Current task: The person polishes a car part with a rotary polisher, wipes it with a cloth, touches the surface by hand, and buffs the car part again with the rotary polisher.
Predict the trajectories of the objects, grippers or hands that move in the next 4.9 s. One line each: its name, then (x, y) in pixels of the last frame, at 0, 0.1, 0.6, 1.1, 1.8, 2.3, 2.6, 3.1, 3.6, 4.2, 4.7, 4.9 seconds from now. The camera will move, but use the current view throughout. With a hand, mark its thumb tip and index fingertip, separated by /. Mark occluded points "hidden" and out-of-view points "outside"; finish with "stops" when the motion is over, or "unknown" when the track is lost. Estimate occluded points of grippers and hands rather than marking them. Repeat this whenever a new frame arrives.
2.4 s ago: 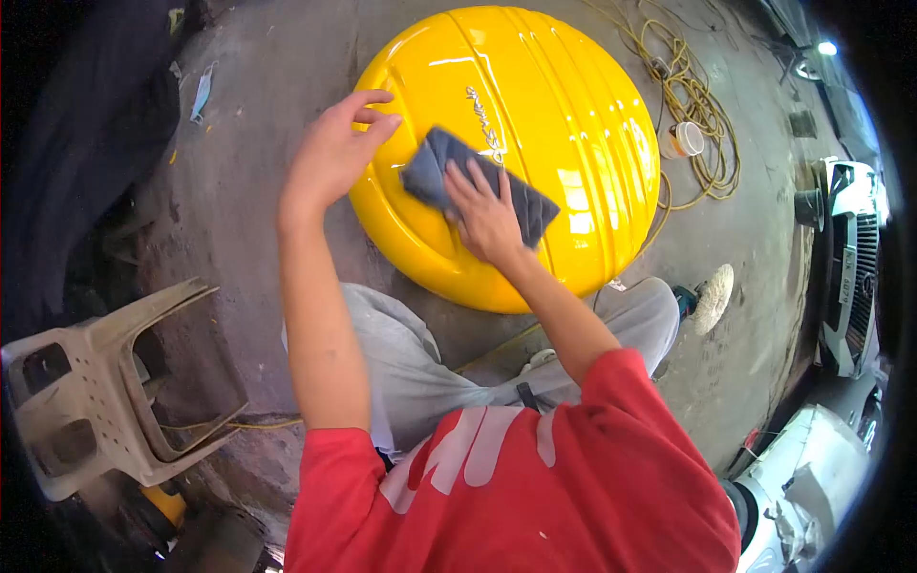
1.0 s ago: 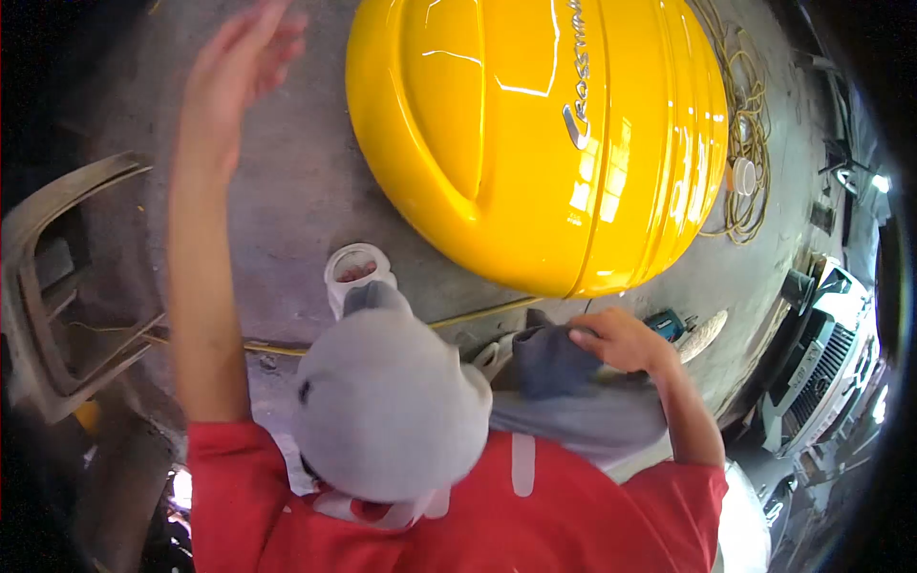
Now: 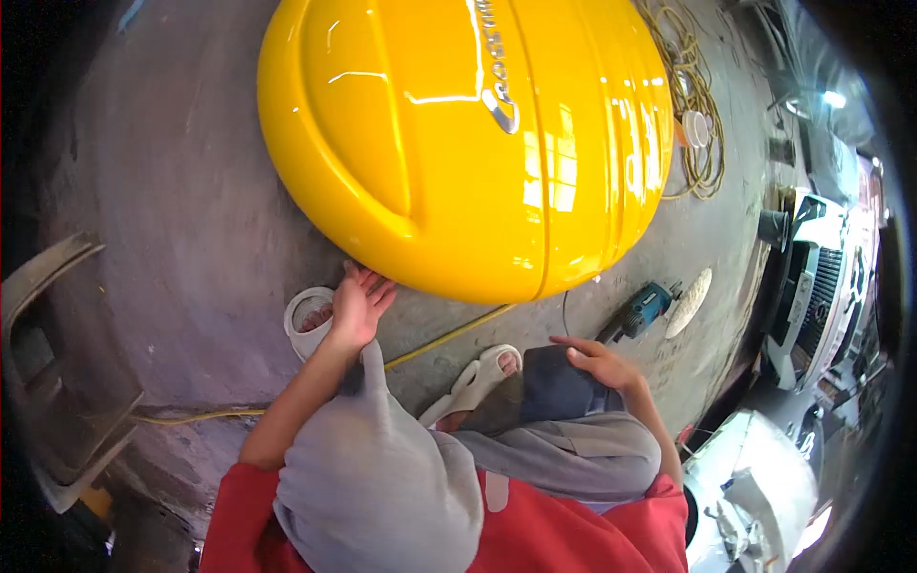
yellow spare tire cover: (470, 122) (471, 119) (477, 113) (483, 105) (486, 116) (489, 115) (480, 105) (482, 107) (478, 101) (466, 101) stops
dark gray cloth: (559, 384) (548, 387) (484, 331) (500, 329) (531, 375) (536, 375) (505, 354) (534, 358) (555, 247) outside outside outside
left hand: (345, 259)/(375, 263) (346, 258)/(375, 260) (346, 255)/(369, 254) (348, 254)/(366, 254) (318, 272)/(349, 255) (323, 272)/(358, 255) (324, 256)/(367, 243) (308, 251)/(352, 249) (313, 250)/(358, 243) (323, 275)/(350, 260) (326, 278)/(359, 266) (322, 274)/(362, 264)
right hand: (567, 352)/(554, 347) (552, 357)/(535, 351) (506, 321)/(495, 292) (515, 321)/(500, 289) (564, 357)/(554, 306) (569, 352)/(562, 305) (531, 335)/(525, 299) (552, 353)/(562, 313) (549, 300)/(543, 256) outside outside outside

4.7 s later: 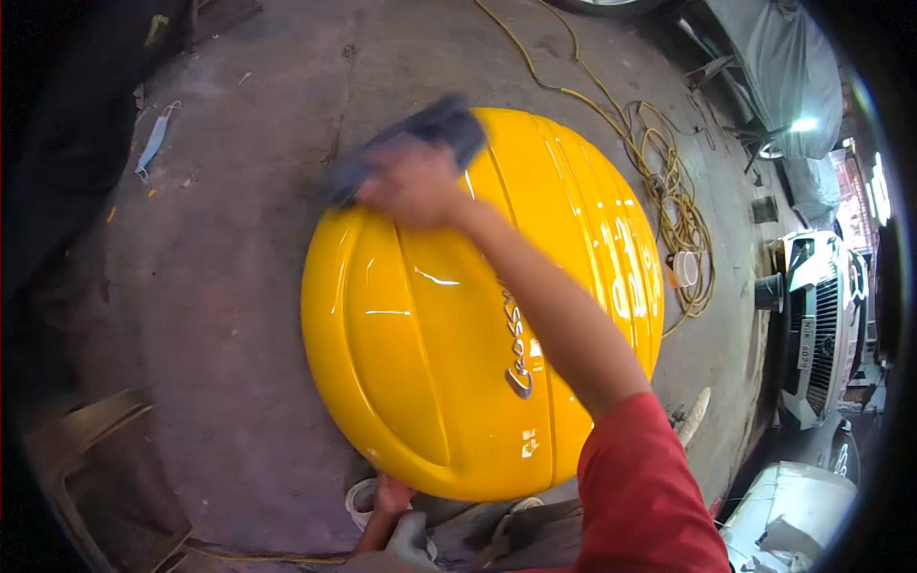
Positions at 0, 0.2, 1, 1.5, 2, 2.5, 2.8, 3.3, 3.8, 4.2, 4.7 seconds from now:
yellow spare tire cover: (480, 305) (481, 306) (490, 304) (499, 306) (494, 300) (497, 302) (493, 301) (489, 302) (468, 302) (496, 297) (488, 306)
dark gray cloth: (405, 150) (393, 149) (570, 424) (515, 490) (563, 476) (614, 423) (643, 394) (631, 361) (602, 148) (315, 361) (467, 180)
left hand: (377, 465)/(402, 451) (374, 463)/(405, 450) (369, 459)/(397, 442) (365, 457)/(400, 439) (372, 450)/(388, 438) (378, 450)/(395, 442) (379, 452)/(391, 440) (378, 455)/(403, 444) (384, 464)/(406, 455) (381, 460)/(418, 451) (373, 457)/(416, 447)
right hand: (379, 191)/(386, 171) (385, 188)/(381, 174) (575, 467)/(558, 445) (520, 534)/(505, 511) (550, 499)/(566, 473) (582, 457)/(595, 434) (611, 419)/(626, 392) (602, 402)/(612, 373) (567, 155)/(573, 139) (344, 425)/(355, 387) (457, 241)/(460, 215)

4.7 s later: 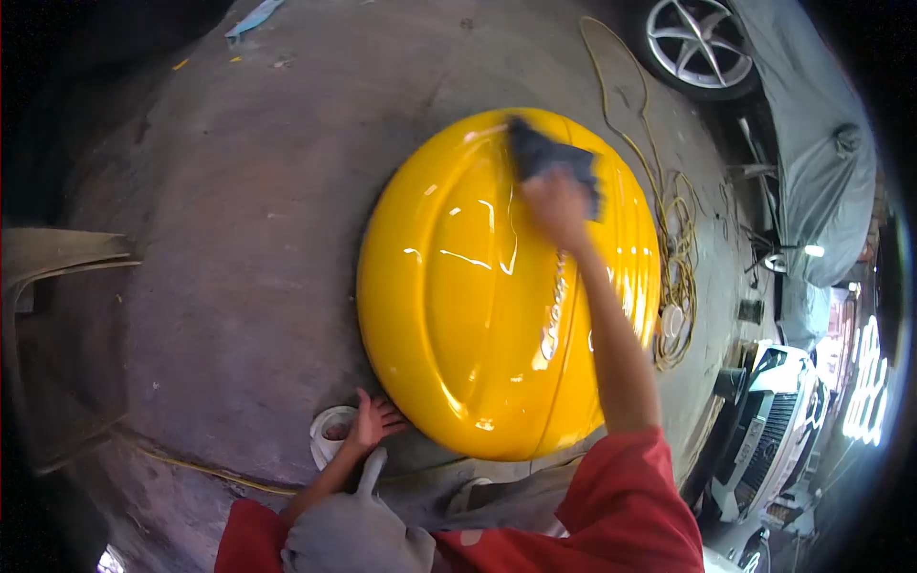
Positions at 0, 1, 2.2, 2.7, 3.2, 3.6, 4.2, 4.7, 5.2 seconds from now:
yellow spare tire cover: (510, 282) (504, 281) (501, 285) (496, 303) (495, 303) (497, 301) (491, 310) (506, 291) (506, 291)
dark gray cloth: (553, 166) (611, 387) (515, 352) (554, 357) (503, 495) (503, 497) (490, 497) (574, 497) (728, 482)
left hand: (357, 387)/(394, 394) (358, 379)/(382, 378) (361, 387)/(388, 383) (362, 386)/(392, 385) (369, 379)/(385, 388) (369, 375)/(387, 393) (370, 373)/(390, 394) (392, 406)/(389, 409) (768, 501)/(767, 449)
right hand: (527, 209)/(533, 191) (577, 420)/(589, 398) (507, 394)/(515, 352) (545, 407)/(551, 387) (527, 514)/(528, 503) (521, 527)/(524, 511) (518, 529)/(517, 513) (590, 524)/(584, 505) (760, 485)/(772, 470)

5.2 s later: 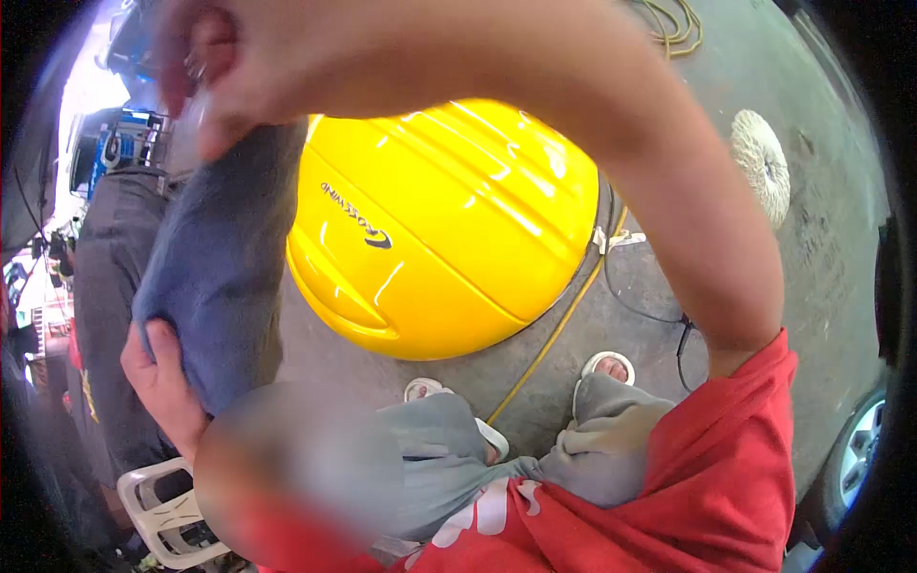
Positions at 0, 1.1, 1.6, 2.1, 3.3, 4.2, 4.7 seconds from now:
teal rotary polisher with wool pad: (759, 193) (759, 193) (759, 193) (759, 193) (759, 193) (759, 193) (717, 225)
left hand: (140, 322)/(155, 294) (293, 496)/(286, 453) (274, 407)/(279, 399) (249, 289)/(250, 275) (248, 222)/(259, 215) unknown
right hand: (216, 115)/(198, 87) (587, 33)/(555, 0) (559, 22)/outside (422, 316)/(371, 280) (370, 335)/(373, 286) (410, 328)/(392, 276) (734, 182)/(757, 160)

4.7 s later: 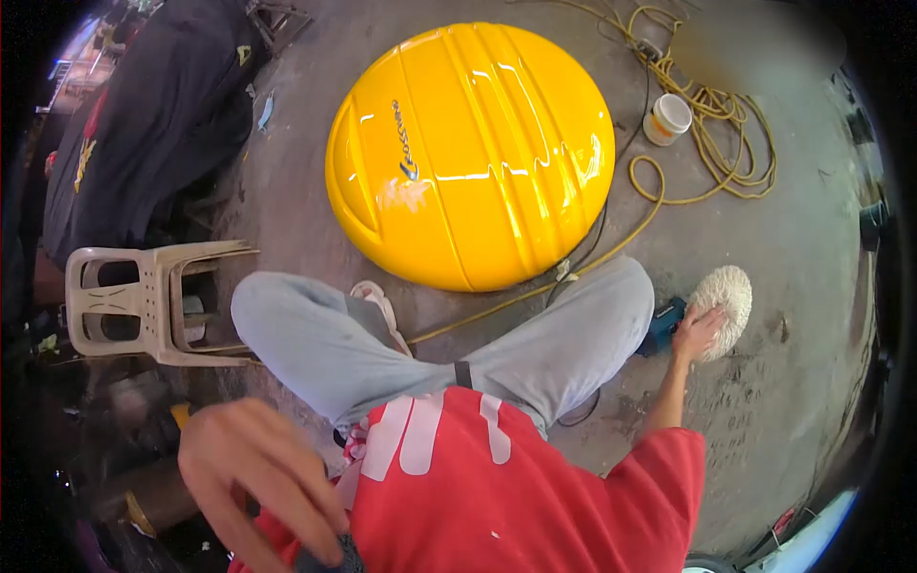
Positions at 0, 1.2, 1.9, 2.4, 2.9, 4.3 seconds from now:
teal rotary polisher with wool pad: (665, 325) (601, 374) (453, 306) (461, 294) (444, 301) (446, 279)
left hand: (284, 571)/outside (548, 337)/(576, 312) (360, 297)/(396, 272) (375, 259)/(403, 248) (363, 256)/(390, 249) (363, 239)/(392, 234)
right hand: (690, 306)/(720, 306) (640, 363)/(589, 354) (517, 390)/(522, 316) (492, 361)/(506, 286) (489, 317)/(491, 277) (484, 310)/(494, 248)

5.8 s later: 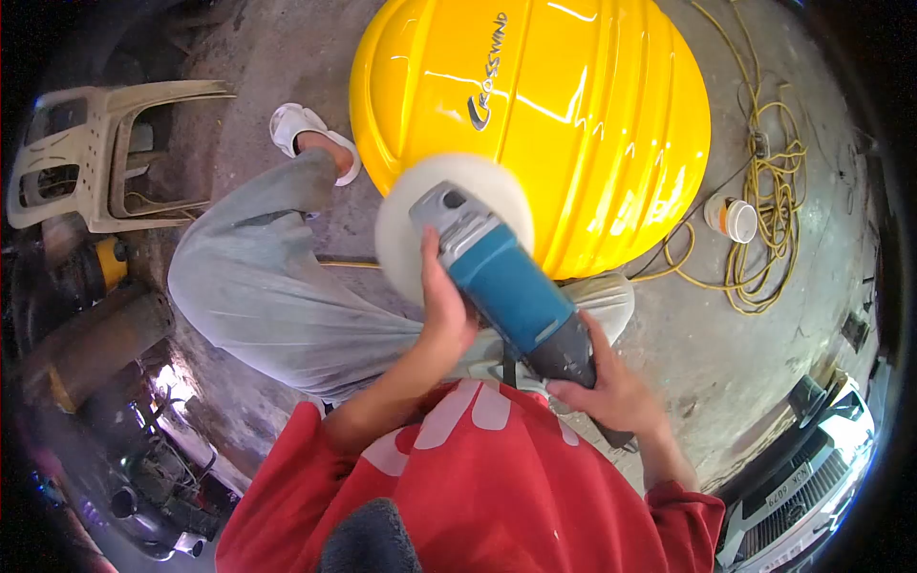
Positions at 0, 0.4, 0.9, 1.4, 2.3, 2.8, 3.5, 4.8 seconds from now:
teal rotary polisher with wool pad: (502, 281) (534, 258) (535, 268) (493, 295) (505, 261) (511, 252) (483, 287) (464, 282)
left hand: (426, 225)/(471, 215) (452, 191)/(500, 187) (454, 209)/(497, 202) (425, 248)/(455, 239) (454, 198)/(461, 192) (464, 193)/(459, 194) (410, 232)/(434, 221) (396, 229)/(423, 219)
right hand: (553, 388)/(585, 311) (571, 375)/(606, 301) (574, 386)/(607, 312) (527, 386)/(551, 311) (505, 348)/(531, 285) (502, 343)/(525, 281) (513, 377)/(545, 301) (499, 366)/(527, 292)

